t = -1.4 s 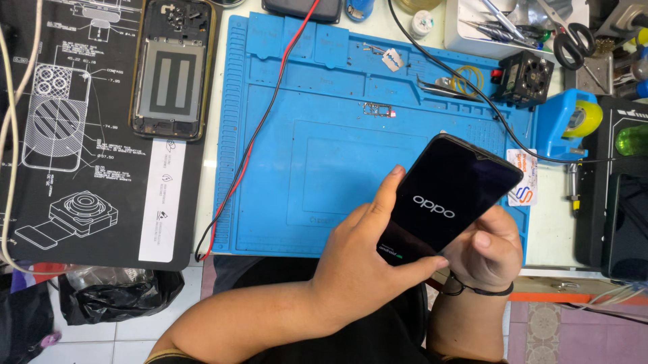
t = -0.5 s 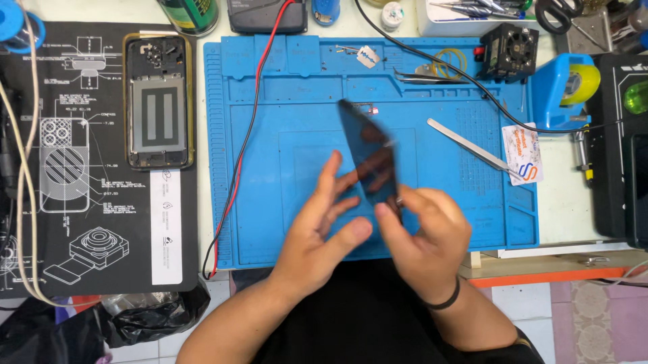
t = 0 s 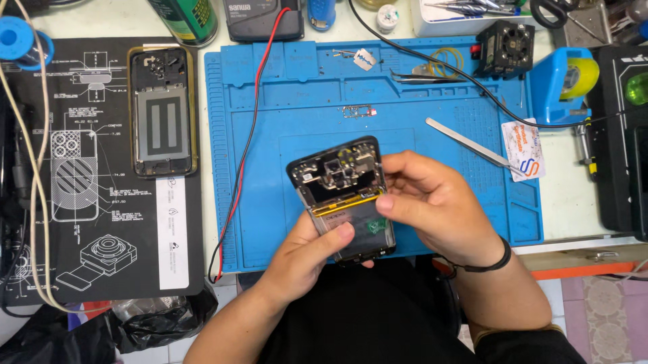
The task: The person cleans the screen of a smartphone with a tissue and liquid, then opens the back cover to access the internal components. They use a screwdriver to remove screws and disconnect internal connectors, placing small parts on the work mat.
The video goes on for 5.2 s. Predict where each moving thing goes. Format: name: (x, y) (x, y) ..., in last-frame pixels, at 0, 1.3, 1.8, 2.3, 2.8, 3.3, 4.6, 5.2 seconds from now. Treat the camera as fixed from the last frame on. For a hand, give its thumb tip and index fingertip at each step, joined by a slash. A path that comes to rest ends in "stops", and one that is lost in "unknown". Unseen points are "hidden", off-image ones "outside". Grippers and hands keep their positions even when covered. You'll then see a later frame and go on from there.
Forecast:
black OPPO smartphone: (342, 202) (359, 219) (359, 211) (332, 185) (400, 182) (358, 195) (329, 252) (298, 181)
left hand: (348, 227)/(370, 204) (347, 249)/(363, 230) (328, 229)/(351, 218) (322, 205)/(334, 201) (341, 206)/(325, 168) (324, 196)/(324, 172) (301, 220)/(354, 225) (239, 193)/(323, 202)
right hand: (381, 201)/(365, 172) (376, 232)/(359, 214) (379, 222)/(358, 204) (344, 243)/(383, 157) (426, 224)/(374, 177) (374, 217)/(356, 191) (289, 217)/(323, 76) outside/(267, 295)

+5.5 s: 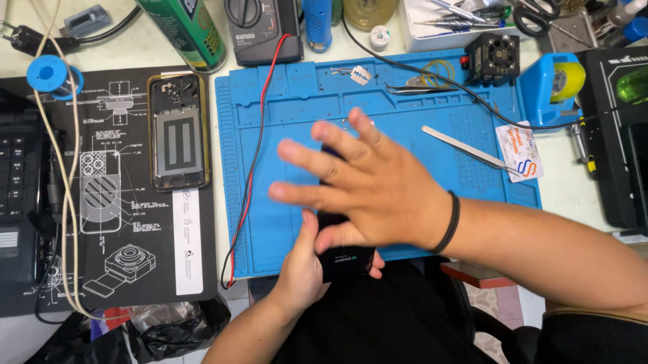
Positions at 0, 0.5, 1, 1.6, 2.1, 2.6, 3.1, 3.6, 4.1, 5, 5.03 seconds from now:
black OPPO smartphone: (346, 248) (359, 194) (370, 174) (358, 185) (319, 199) (361, 188) (360, 186) (367, 181) stops
white tissue sheet: hidden hidden hidden hidden hidden hidden hidden outside outside (417, 99) (408, 121)
left hand: (304, 207)/(371, 215) (299, 219)/(353, 203) (316, 228)/(348, 192) (327, 253)/(346, 192) (299, 213)/(361, 202) (280, 219)/(293, 206) (339, 245)/(302, 186) (328, 238)/(302, 198) (327, 234)/(301, 201) (331, 219)/(299, 178) (340, 217)/(314, 173)
right hand: (313, 250)/(274, 188) (318, 360)/(268, 310) (305, 291)/(272, 202) (315, 306)/(278, 244) (359, 177)/(372, 108) (379, 233)/(359, 159) (394, 219)/(353, 167) outside outside (460, 93)/(478, 63) (444, 115)/(462, 82)

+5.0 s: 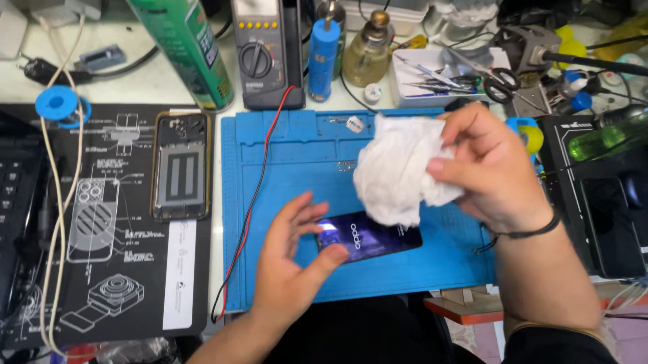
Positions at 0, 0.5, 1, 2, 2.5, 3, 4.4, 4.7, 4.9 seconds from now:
white tissue sheet: (403, 167) (370, 244) (340, 240) (382, 233) (382, 233) (382, 233) (261, 189) (172, 209) (135, 255)
crumpled white tissue: hidden hidden hidden (434, 131) outside (454, 7) hidden hidden hidden
green bottle with flip cap: (610, 141) (610, 141) (610, 141) (610, 141) (610, 141) (610, 141) hidden hidden (467, 290)
left hand: (341, 252)/(317, 209) (328, 245)/(323, 229) (327, 265)/(322, 223) (321, 261)/(303, 225) (303, 266)/(285, 237) (296, 262)/(279, 237) (251, 220)/(240, 221) (236, 258)/(147, 228) (368, 319)/(301, 255)
right hand: (436, 165)/(451, 140) (421, 218)/(418, 196) (364, 264)/(346, 247) (441, 140)/(434, 122) outside (437, 11)/outside unknown

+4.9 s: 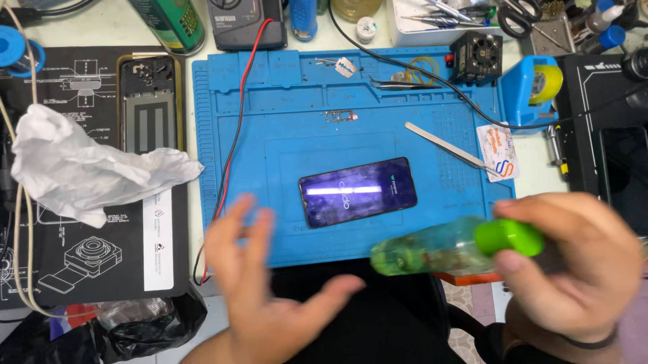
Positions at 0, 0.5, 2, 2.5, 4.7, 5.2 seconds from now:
white tissue sheet: (91, 170) (91, 170) (91, 170) (91, 170) (71, 203) (280, 230)
green bottle with flip cap: (451, 249) (414, 270) (412, 180) (410, 177) hidden hidden
left hand: (340, 280)/(259, 212) (391, 295)/(392, 254) (302, 232)/(287, 225) (302, 231)/(286, 219) (94, 227)/(91, 213) (219, 251)/(228, 165)
right hand: (497, 251)/(513, 210) (463, 269)/(464, 236) (413, 203)/(407, 165) (416, 197)/(408, 157) unknown

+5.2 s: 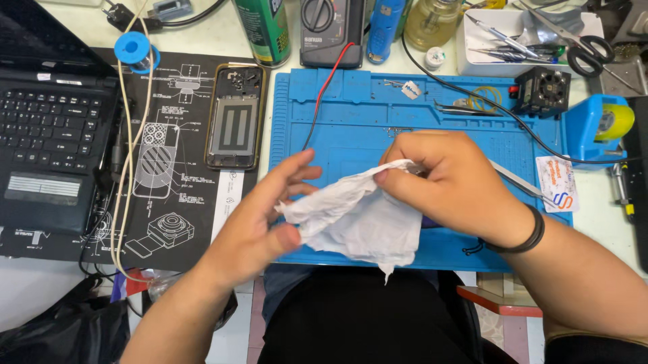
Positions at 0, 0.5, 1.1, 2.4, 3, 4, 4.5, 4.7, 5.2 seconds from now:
white tissue sheet: (359, 217) (358, 206) (406, 209) (391, 274) (396, 306) (392, 294) (454, 201) (445, 195) (416, 195)
left hand: (308, 227)/(314, 160) (338, 205)/(343, 184) (311, 226)/(316, 224) (379, 286)/(383, 265) (343, 286)/(353, 288) (358, 275)/(359, 265) (335, 236)/(334, 229) (338, 237)/(335, 229) (343, 238)/(337, 230)
right hand: (386, 183)/(389, 185) (404, 192)/(390, 160) (452, 221)/(434, 193) (386, 288)/(379, 252) (432, 292)/(425, 302) (397, 289)/(382, 280) (469, 204)/(465, 169) (453, 205)/(451, 175) (380, 246)/(406, 187)

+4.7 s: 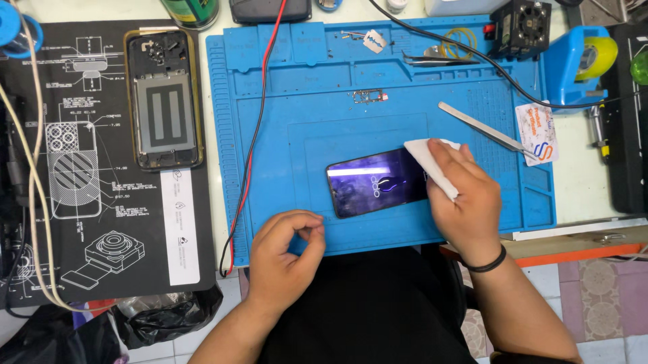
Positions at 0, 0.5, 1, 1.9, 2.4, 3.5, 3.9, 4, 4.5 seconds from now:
white tissue sheet: (430, 167) (400, 172) (417, 165) (384, 167) (384, 161) (391, 159) (381, 164) (381, 166) (364, 202)
left hand: (321, 230)/(316, 222) (327, 231)/(319, 224) (332, 234)/(317, 224) (265, 241)/(292, 207) (266, 236)/(288, 202) (278, 230)/(291, 201) stops
right hand: (439, 177)/(435, 144) (367, 231)/(387, 163) (338, 225)/(379, 138) (306, 220)/(337, 139) (303, 214)/(330, 138) (309, 207)/(336, 135) (306, 218)/(336, 144) (305, 229)/(332, 153) (306, 268)/(322, 193)

